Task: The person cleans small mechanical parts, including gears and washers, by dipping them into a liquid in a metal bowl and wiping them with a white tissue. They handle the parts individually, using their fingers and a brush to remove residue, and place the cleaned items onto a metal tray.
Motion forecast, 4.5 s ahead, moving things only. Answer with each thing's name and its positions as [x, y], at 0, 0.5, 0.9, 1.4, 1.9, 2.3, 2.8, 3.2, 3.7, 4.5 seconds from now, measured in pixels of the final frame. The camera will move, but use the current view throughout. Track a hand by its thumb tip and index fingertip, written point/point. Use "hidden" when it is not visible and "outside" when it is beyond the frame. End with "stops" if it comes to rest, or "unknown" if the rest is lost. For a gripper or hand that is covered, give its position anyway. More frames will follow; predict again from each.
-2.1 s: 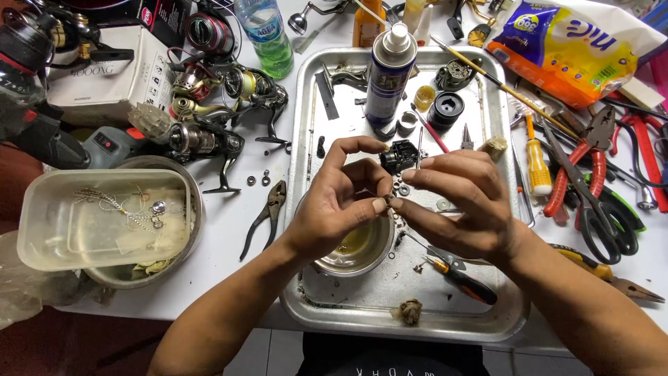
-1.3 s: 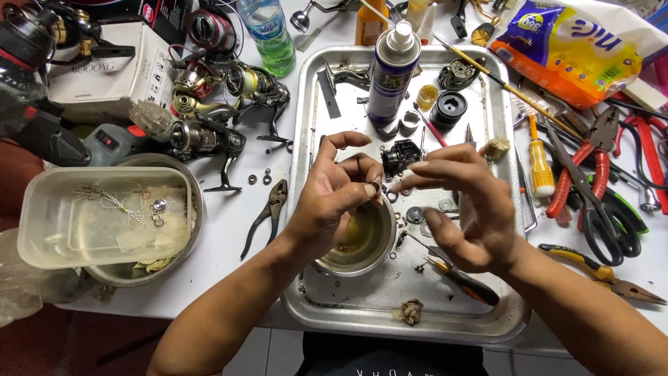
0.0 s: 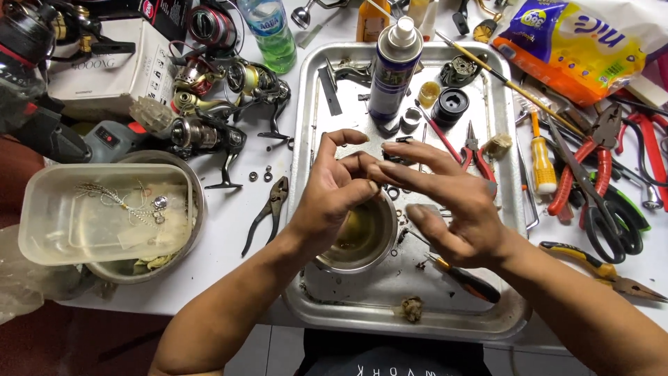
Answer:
small ball bearing: [374, 182] [366, 174] [366, 173] [377, 180] [338, 144] [357, 151] [355, 163] stops
left hand: [373, 186]/[362, 142] [362, 179]/[346, 135] [361, 179]/[347, 135] [374, 183]/[363, 145] [334, 148]/[320, 113] [357, 148]/[362, 130] [369, 141]/[355, 135] [351, 150]/[343, 148] [342, 153]/[345, 146] [338, 140]/[341, 134]
right hand: [411, 209]/[385, 166] [446, 189]/[417, 150] [473, 167]/[437, 141] [432, 207]/[394, 156] [428, 174]/[413, 158] [432, 172]/[423, 159] [452, 155]/[445, 140] [445, 162]/[436, 125] [424, 171]/[414, 165] [410, 170]/[411, 168]

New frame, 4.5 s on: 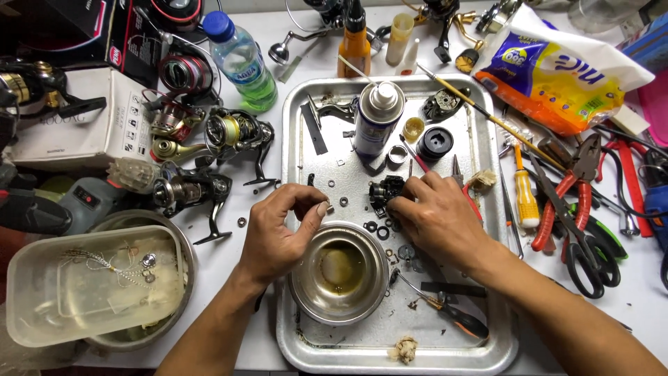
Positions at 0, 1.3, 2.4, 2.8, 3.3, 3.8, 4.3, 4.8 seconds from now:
left hand: [324, 205]/[326, 199] [397, 265]/[400, 254] [301, 205]/[302, 199] [299, 204]/[308, 195] [317, 211]/[315, 202] [301, 225]/[316, 225] [294, 223]/[310, 210] [320, 249]/[326, 228]
right hand: [397, 212]/[399, 209] [405, 252]/[399, 252] [363, 188]/[368, 186] [391, 184]/[394, 179] [446, 204]/[451, 186] [412, 196]/[404, 171] [418, 205]/[420, 185] [398, 259]/[398, 236]

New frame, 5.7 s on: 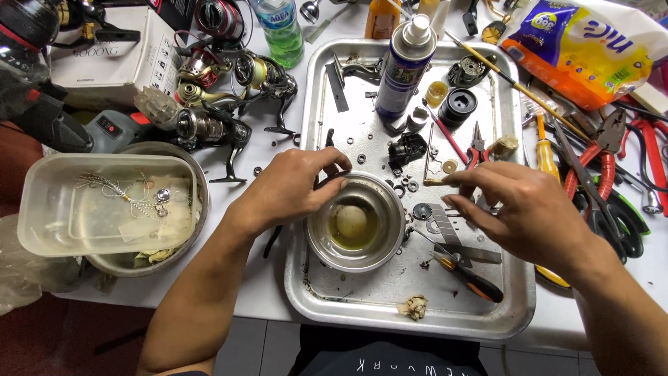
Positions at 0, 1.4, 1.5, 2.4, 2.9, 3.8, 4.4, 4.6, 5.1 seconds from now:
round steel bowl: [356, 222] [317, 180] [321, 182] [339, 212] stops
black and orange screwdriver: [468, 276] [468, 276] [468, 276] [468, 276] [468, 276] [468, 276] [469, 268] [504, 247] [515, 274]
curved metal bail wire: [423, 236] [424, 235] [428, 232] [474, 135] [525, 74] [499, 102] stops
left hand: [346, 185]/[349, 168] [282, 139]/[292, 112] [289, 142]/[297, 116] [316, 178]/[330, 152] [320, 178]/[334, 155] [314, 173]/[327, 149] [317, 175]/[331, 150] stops
right hand: [448, 204]/[448, 187] [445, 259]/[450, 259] [453, 254]/[459, 252] [502, 155]/[491, 169] [538, 94]/[531, 118] [507, 127]/[539, 131] [459, 278]/[480, 273] [486, 257]/[519, 256] [461, 182]/[499, 169]

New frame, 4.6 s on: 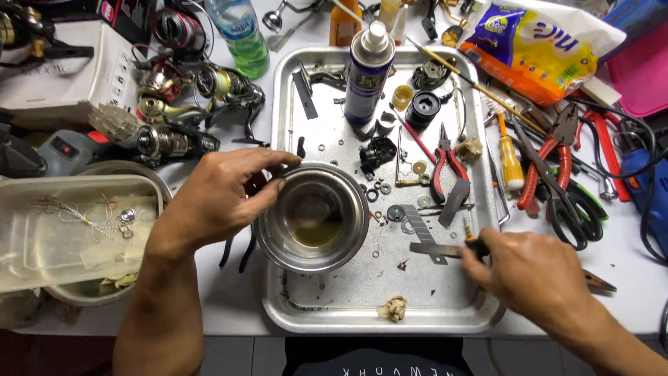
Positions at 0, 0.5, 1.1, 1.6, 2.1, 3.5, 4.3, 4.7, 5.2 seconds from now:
round steel bowl: [311, 218] [313, 219] [318, 224] [324, 225] [326, 229] stops
black and orange screwdriver: [475, 243] [476, 271] stops
red-handled needle-nose pliers: [445, 155] [445, 153] [446, 154] [529, 149] [550, 156] stops
pale metal washer: hidden hidden hidden [445, 158] [445, 158] [445, 160] [339, 235] hidden hidden
left hand: [285, 187]/[297, 160] [285, 186]/[299, 163] [291, 193]/[309, 166] [295, 193]/[313, 169] [303, 197]/[319, 174] [303, 195]/[319, 173] [304, 189]/[320, 169] stops
right hand: [460, 253]/[491, 249] [431, 182]/[466, 167] [438, 183]/[469, 149] [529, 161]/[544, 136] [532, 170]/[564, 151] [446, 165]/[459, 151] [361, 224]/[354, 220] [441, 164]/[433, 153] [435, 170]/[426, 157]

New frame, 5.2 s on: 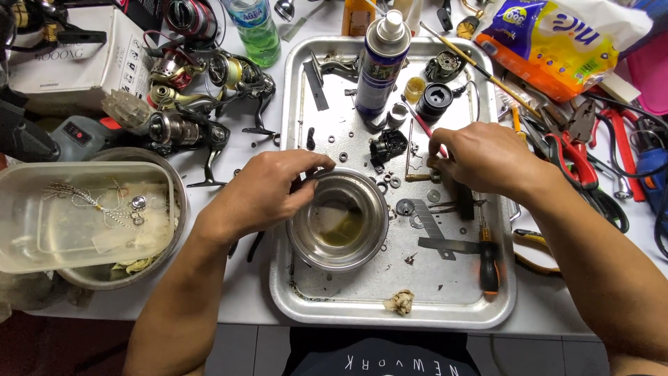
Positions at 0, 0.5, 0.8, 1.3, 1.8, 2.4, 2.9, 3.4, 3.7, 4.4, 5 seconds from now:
snap-off cutter blade: [429, 223] [429, 223] [429, 223] [429, 223] [429, 223] [429, 223] [429, 223] [429, 223] [428, 221] [427, 216] [428, 203]
brass gear disc: [432, 162] [371, 205] [338, 234] hidden hidden hidden hidden hidden hidden hidden hidden
brown washer: [470, 162] [470, 162] [470, 162] [470, 162] [468, 168] [358, 216] hidden hidden hidden hidden hidden
silver washer: [433, 195] [433, 195] [433, 195] [433, 195] [433, 195] [433, 195] [433, 195] [433, 193] [365, 218] hidden hidden
right hand: [447, 165]/[437, 151] [384, 209]/[374, 196] [348, 229]/[345, 229] [494, 175]/[475, 155] [477, 173]/[482, 157] [382, 221]/[372, 220] [445, 194]/[438, 185] [446, 194]/[442, 184] [379, 223]/[371, 223] [448, 227]/[446, 218] [447, 210]/[451, 198]

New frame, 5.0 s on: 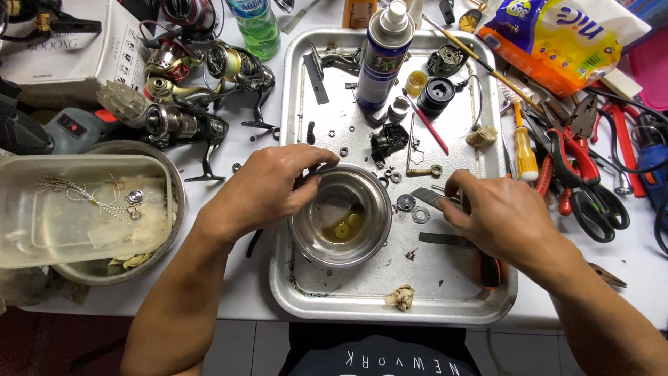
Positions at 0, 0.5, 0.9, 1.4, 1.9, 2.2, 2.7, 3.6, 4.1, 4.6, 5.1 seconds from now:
snap-off cutter blade: [430, 198] [450, 213] stops
white tissue: hidden hidden hidden hidden hidden hidden hidden hidden hidden outside [663, 12]
left hand: [318, 175]/[337, 157] [320, 176]/[336, 158] [317, 177]/[335, 157] [318, 177]/[336, 158] [320, 177]/[338, 158] [319, 177]/[336, 159] [321, 177]/[335, 159] [341, 198]/[343, 193] [330, 189]/[330, 187] [332, 194]/[326, 186] [347, 188]/[349, 180]
right hand: [448, 205]/[452, 194] [361, 218]/[357, 219] [351, 217]/[359, 217] [352, 215]/[352, 213] [357, 225]/[352, 221] [348, 225]/[344, 222] [350, 220]/[350, 222] [364, 201]/[358, 198] [418, 189]/[414, 167] [584, 9]/outside outside

